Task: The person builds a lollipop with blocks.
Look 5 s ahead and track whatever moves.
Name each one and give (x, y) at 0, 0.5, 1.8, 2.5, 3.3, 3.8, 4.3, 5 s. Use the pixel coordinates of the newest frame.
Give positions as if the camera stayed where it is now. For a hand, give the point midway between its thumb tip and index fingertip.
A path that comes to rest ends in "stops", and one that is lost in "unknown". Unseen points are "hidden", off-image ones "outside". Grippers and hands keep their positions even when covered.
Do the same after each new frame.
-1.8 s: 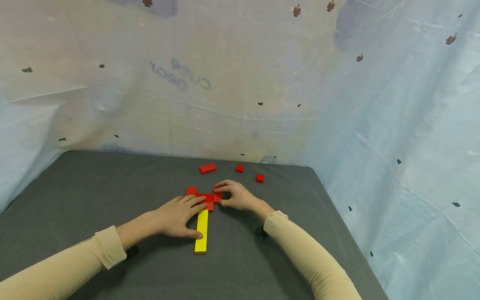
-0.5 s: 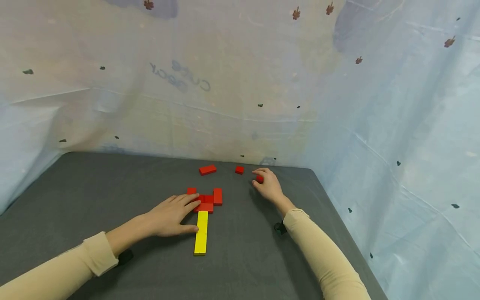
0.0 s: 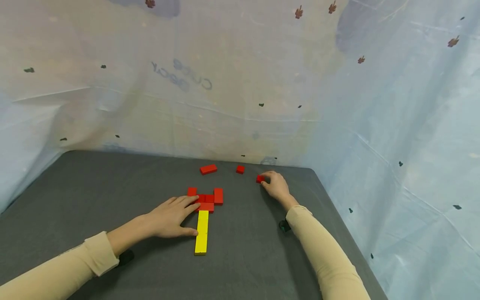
small red square block: (259, 178) (259, 180) (213, 184) (202, 190) stops
right hand: (258, 179) (258, 180) (211, 184) (200, 189) (200, 191) (201, 189) (224, 172) (237, 169)

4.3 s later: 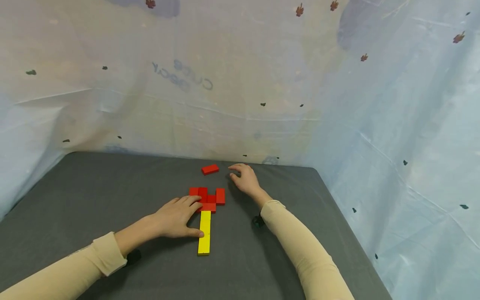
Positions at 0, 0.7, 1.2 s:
right hand: (226, 172) (239, 169) unknown

